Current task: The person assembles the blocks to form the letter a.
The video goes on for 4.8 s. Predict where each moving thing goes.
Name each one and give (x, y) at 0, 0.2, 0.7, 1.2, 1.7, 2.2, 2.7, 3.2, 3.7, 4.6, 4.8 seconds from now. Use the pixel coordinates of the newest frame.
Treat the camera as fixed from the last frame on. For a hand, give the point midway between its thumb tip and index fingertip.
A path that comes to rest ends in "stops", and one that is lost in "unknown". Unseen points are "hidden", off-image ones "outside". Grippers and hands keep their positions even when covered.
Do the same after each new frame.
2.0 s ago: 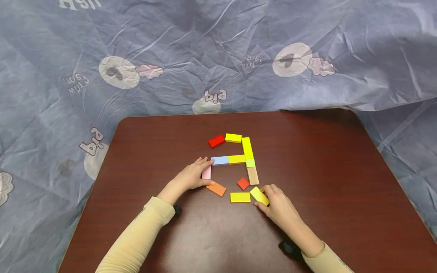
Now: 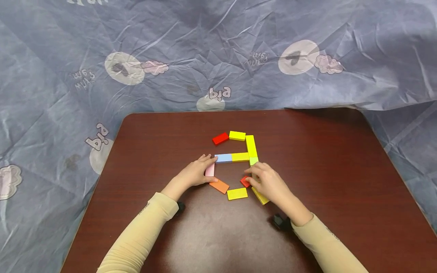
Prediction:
right hand: (249, 179) (249, 176) (247, 181) (248, 183) (251, 176) (249, 185) (250, 185) (265, 195) (267, 196) (266, 175) (264, 176)

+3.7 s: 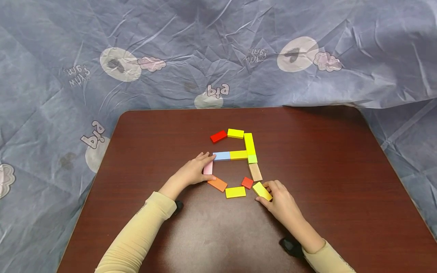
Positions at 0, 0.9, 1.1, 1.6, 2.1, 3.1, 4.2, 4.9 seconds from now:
right hand: (265, 194) (264, 173) (263, 174) (262, 182) (264, 193) (241, 195) (250, 184) (252, 185)

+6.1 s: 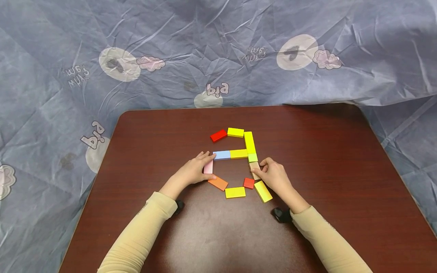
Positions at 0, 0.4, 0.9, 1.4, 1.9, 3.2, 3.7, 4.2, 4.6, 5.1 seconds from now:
right hand: (262, 169) (263, 169) (263, 168) (254, 184) (254, 183) (253, 185) (254, 186) (261, 188) (271, 193) (271, 191)

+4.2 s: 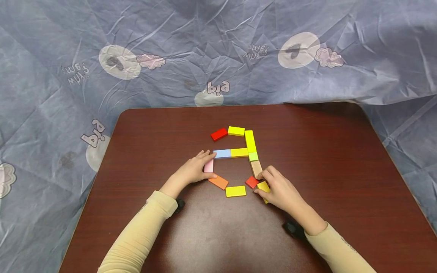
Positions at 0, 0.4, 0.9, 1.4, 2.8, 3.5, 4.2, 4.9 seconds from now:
right hand: (261, 187) (271, 193) (271, 190) (256, 181) (244, 191) (260, 169) (265, 165) (263, 164)

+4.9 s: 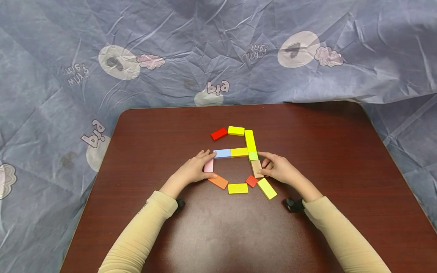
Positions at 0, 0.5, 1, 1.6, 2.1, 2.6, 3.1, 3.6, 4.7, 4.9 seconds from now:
right hand: (263, 163) (266, 167) (273, 191) (271, 191) (271, 191) (265, 161) (259, 156) (258, 157) unknown

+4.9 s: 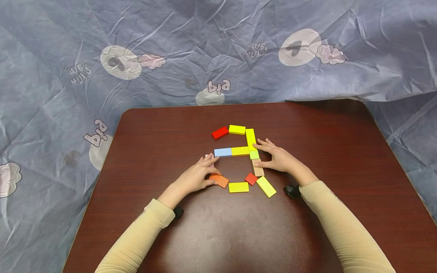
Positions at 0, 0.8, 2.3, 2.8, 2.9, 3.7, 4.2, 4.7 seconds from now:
left hand: (223, 179) (238, 187) (239, 187) (243, 178) (247, 179) (252, 182) (251, 182) (223, 153)

